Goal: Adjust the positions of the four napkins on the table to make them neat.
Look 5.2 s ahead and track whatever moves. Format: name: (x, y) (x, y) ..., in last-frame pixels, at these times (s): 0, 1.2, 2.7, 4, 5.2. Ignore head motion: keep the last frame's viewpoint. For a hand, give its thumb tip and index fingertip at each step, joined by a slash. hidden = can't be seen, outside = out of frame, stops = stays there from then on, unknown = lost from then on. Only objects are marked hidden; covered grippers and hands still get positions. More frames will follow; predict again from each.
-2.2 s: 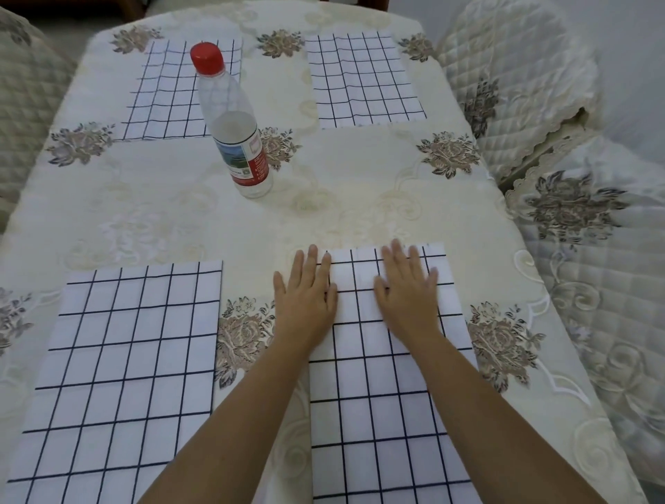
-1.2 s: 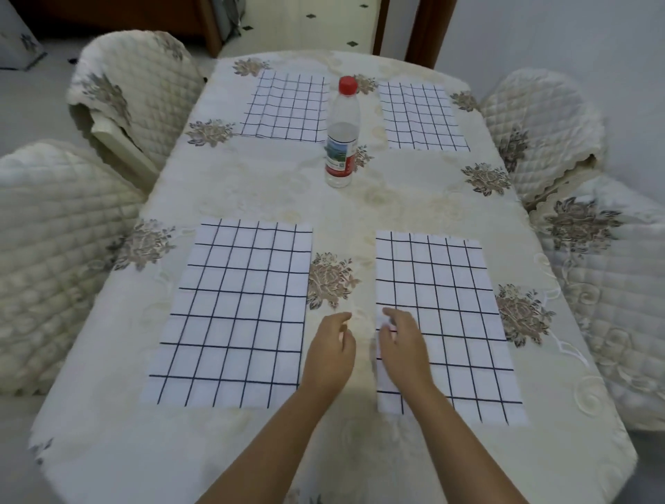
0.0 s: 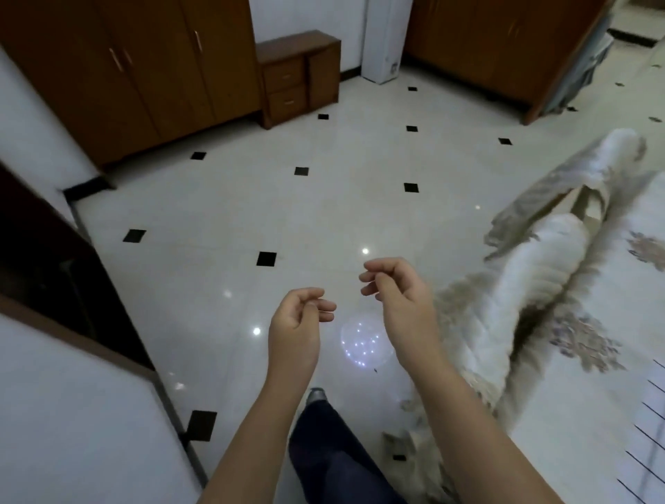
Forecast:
left hand: (311, 300)/(327, 291) (416, 37)/(425, 30) outside outside outside
right hand: (377, 274)/(364, 267) (451, 32)/(446, 19) outside outside outside

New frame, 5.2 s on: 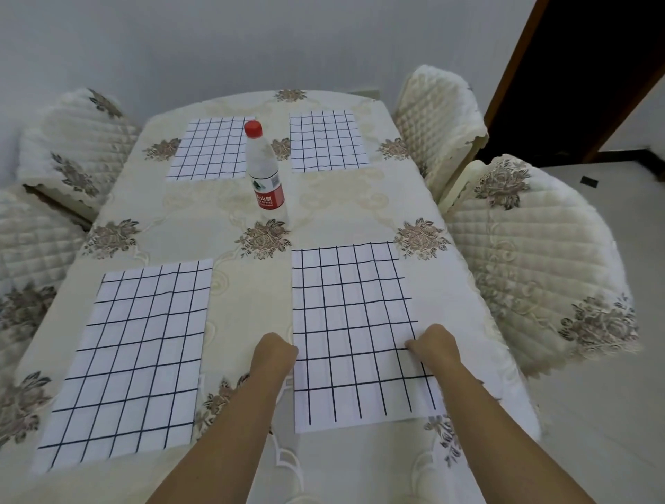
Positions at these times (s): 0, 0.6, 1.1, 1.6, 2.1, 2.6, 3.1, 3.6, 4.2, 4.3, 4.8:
white grid-patterned napkin: (138, 351) (138, 351) (138, 351) (138, 351) (142, 353) (157, 354) (173, 345) (177, 342) (176, 342) (175, 343) (171, 343)
left hand: (289, 351)/(285, 354) (289, 352)/(285, 358) (279, 339)/(277, 348) (135, 374)/(127, 372) (83, 381)/(72, 374) (99, 372)/(98, 360) (125, 361)/(124, 343) (118, 365)/(122, 344) (115, 373)/(121, 345) (114, 373)/(120, 345) (105, 369)/(113, 345)
right hand: (407, 340)/(423, 346) (408, 337)/(422, 344) (398, 327)/(402, 330) (244, 361)/(244, 365) (194, 368)/(189, 376) (212, 365)/(212, 371) (234, 356)/(221, 372) (232, 353)/(236, 364) (230, 350)/(229, 356) (228, 349)/(225, 354) (222, 348)/(225, 356)

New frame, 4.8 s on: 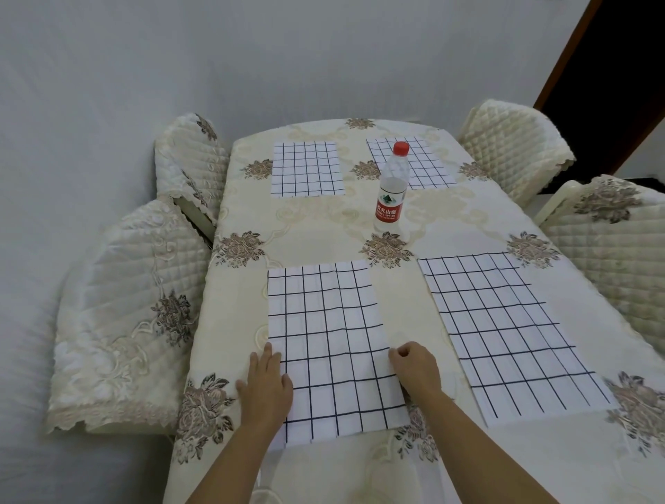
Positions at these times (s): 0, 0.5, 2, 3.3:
left hand: (283, 370)/(279, 347) (335, 384)/(332, 361) (286, 294)/(281, 280) (323, 408)/(318, 388)
right hand: (394, 348)/(395, 356) (344, 378)/(349, 344) (351, 284)/(354, 265) (407, 395)/(402, 371)

